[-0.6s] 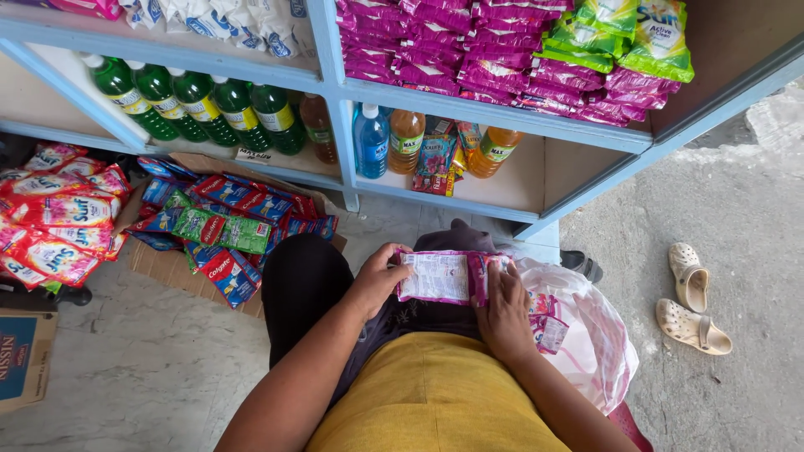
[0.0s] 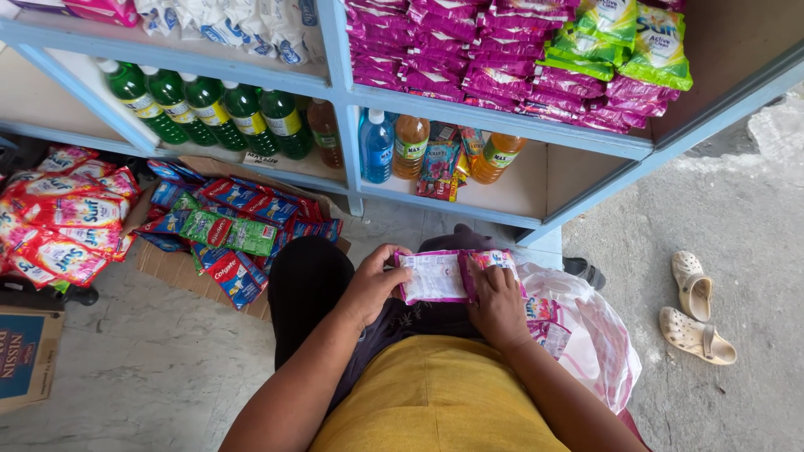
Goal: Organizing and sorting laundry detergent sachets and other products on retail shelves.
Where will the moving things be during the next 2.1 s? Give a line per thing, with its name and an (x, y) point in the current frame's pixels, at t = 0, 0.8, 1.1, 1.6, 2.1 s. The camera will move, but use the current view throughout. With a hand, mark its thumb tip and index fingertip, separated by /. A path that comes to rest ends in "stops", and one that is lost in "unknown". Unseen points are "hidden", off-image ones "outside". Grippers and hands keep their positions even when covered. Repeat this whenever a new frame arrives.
magenta Surf detergent sachets: (452, 276) (477, 275) (490, 258) (462, 292) (484, 303)
left hand: (410, 271)/(410, 256) (443, 297)/(444, 273) (446, 286)/(449, 255) (462, 301)/(471, 257) (482, 298)/(484, 282)
right hand: (471, 302)/(470, 257) (511, 268)/(506, 244) (510, 270)/(506, 244) (486, 280)/(495, 250) (505, 291)/(498, 284)

